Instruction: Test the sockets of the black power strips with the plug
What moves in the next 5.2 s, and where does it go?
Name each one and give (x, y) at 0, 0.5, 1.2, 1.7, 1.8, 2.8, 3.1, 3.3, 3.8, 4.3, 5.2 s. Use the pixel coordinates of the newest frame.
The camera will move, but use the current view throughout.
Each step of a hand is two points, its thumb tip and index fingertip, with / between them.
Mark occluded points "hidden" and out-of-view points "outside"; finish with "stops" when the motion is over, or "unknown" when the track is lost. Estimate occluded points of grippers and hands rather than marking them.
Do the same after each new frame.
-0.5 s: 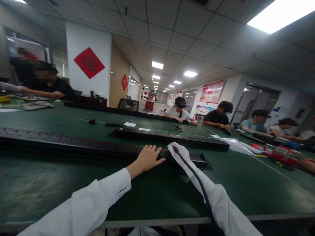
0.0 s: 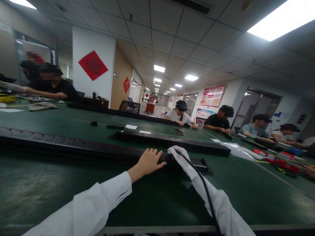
black test plug with cable: (177, 152) (177, 151) (171, 149) (166, 153) stops
left hand: (165, 161)/(162, 151) (165, 162)/(162, 151) (165, 162)/(161, 152) (165, 162)/(160, 154) (165, 162)/(160, 154) (165, 162)/(159, 154) (165, 162)/(160, 154) (164, 162)/(160, 154) (164, 161)/(160, 154) (164, 162)/(160, 154) (159, 159)/(156, 145)
right hand: (171, 148)/(171, 145) (172, 148)/(172, 145) (166, 147)/(164, 147) (162, 149)/(162, 148) (162, 149)/(162, 148) (163, 151)/(163, 151) stops

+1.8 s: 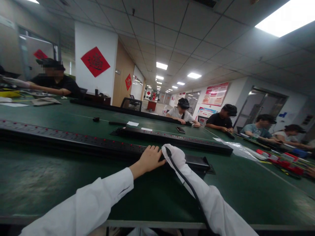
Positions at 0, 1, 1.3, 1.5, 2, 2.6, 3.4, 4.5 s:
left hand: (166, 161)/(161, 153) (166, 161)/(161, 153) (166, 160)/(161, 153) (166, 161)/(162, 153) (166, 160)/(161, 153) (166, 160)/(161, 153) (161, 158)/(157, 143) (161, 158)/(156, 146)

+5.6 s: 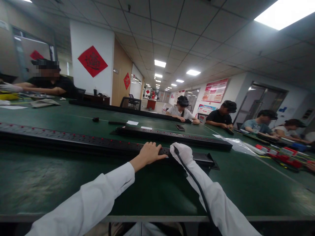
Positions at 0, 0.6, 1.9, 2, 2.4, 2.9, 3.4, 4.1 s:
black test plug with cable: (176, 151) (176, 149) (173, 147) (172, 147) (165, 147) (166, 150) stops
right hand: (173, 146)/(173, 148) (172, 145)/(170, 146) (170, 142)/(166, 140) (168, 143)/(164, 141) (162, 144)/(161, 141) (163, 147)/(161, 144) stops

